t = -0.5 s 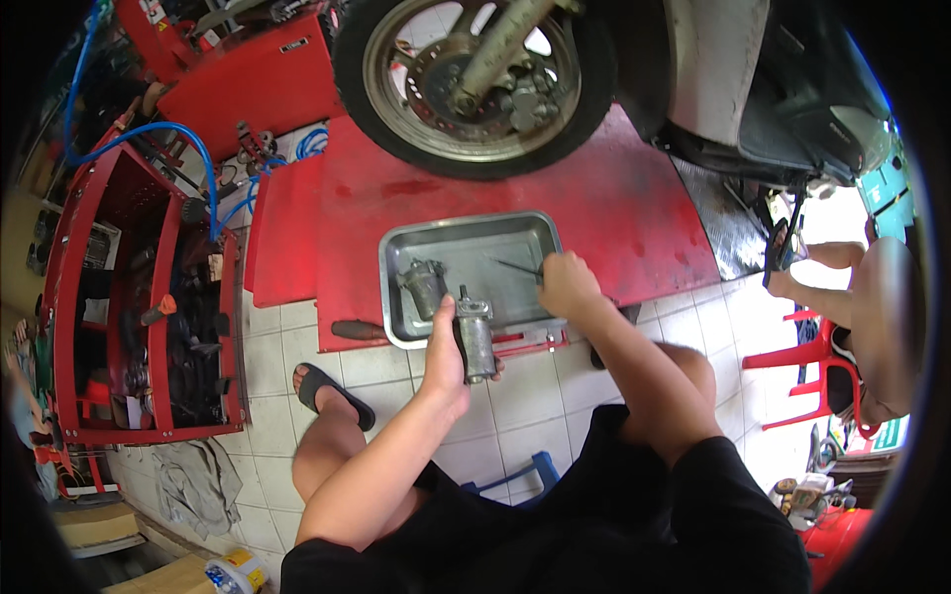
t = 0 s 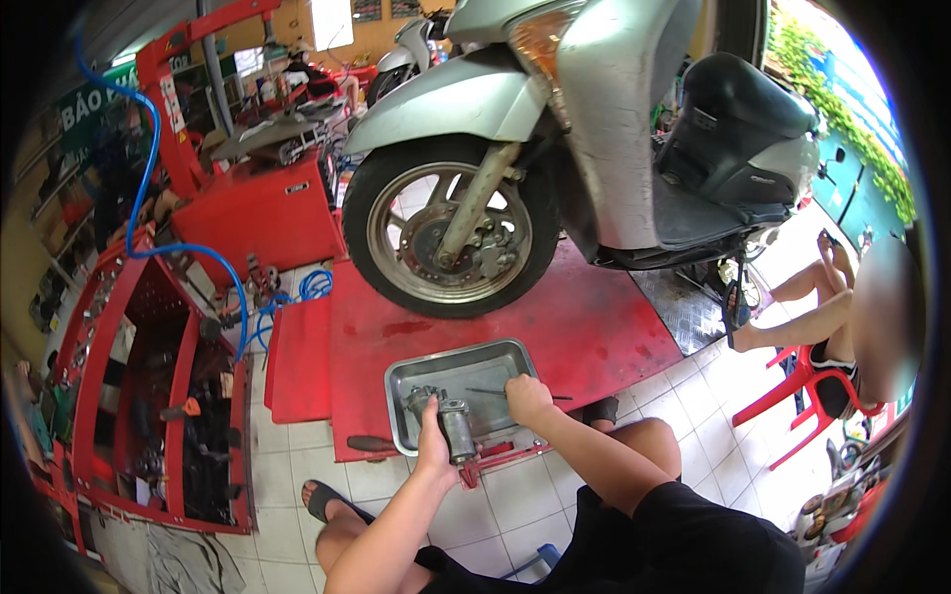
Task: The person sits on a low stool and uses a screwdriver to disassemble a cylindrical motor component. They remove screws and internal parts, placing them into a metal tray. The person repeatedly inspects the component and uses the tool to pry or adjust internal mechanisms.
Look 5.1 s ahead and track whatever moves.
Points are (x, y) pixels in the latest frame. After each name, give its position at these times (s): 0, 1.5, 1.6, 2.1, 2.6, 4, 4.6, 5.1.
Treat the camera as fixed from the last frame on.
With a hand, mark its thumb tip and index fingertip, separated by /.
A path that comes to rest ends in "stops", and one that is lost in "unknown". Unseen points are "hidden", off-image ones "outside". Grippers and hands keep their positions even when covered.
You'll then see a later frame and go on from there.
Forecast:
cylindrical metal starter motor: (458, 429) (462, 428) (465, 431) (462, 436) (461, 438) (462, 448) stops
long black screwdriver: (519, 394) (501, 381) (498, 389) (496, 406) (499, 414) (505, 412) (550, 361) (546, 383)
left hand: (430, 395)/(464, 415) (429, 395)/(468, 409) (434, 398)/(473, 411) (439, 407)/(458, 415) (444, 406)/(450, 411) (433, 415)/(472, 430) (477, 424)/(478, 434) (483, 425)/(471, 432)
right hand: (518, 402)/(515, 397) (478, 400)/(480, 388) (479, 403)/(478, 388) (492, 414)/(488, 404) (501, 416)/(489, 410) (483, 420)/(481, 398) (542, 371)/(532, 355) (523, 400)/(517, 395)

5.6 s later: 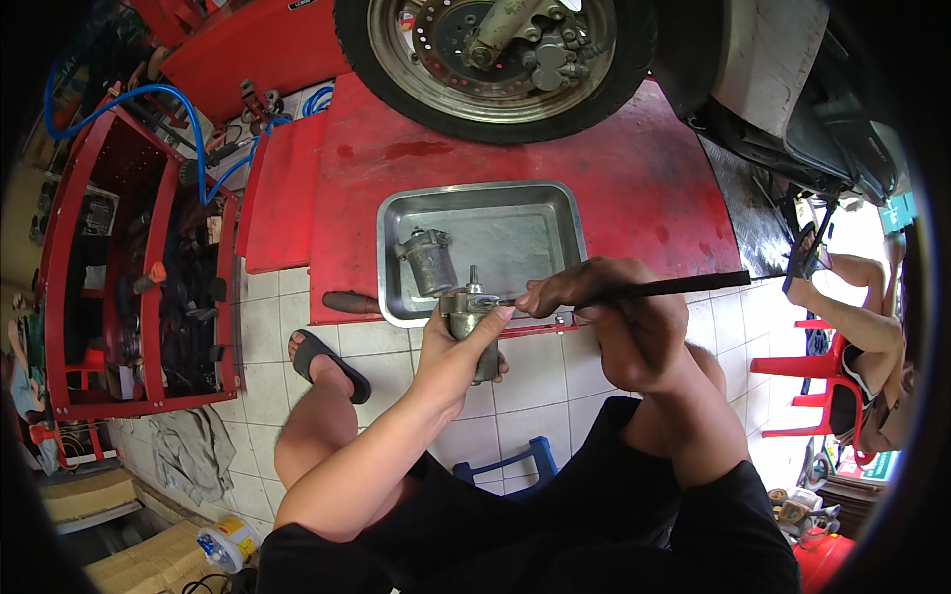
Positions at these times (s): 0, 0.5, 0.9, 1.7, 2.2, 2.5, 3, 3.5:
cylindrical metal starter motor: (474, 331) (479, 336) (480, 339) (483, 339) (488, 341) (487, 337) (508, 261) (506, 228)
long black screwdriver: (618, 293) (603, 263) (596, 256) (613, 268) (604, 273) (598, 273) (639, 200) (660, 188)
left hand: (506, 309)/(487, 307) (511, 312)/(489, 314) (512, 315)/(494, 318) (520, 332)/(496, 321) (525, 343)/(502, 326) (522, 343)/(500, 323) (534, 252)/(505, 237) (527, 243)/(498, 215)
right hand: (578, 306)/(561, 295) (568, 277)/(553, 243) (555, 280)/(549, 244) (568, 288)/(570, 273) (585, 292)/(571, 284) (563, 292)/(572, 290) (618, 204)/(629, 204) (647, 210)/(657, 208)

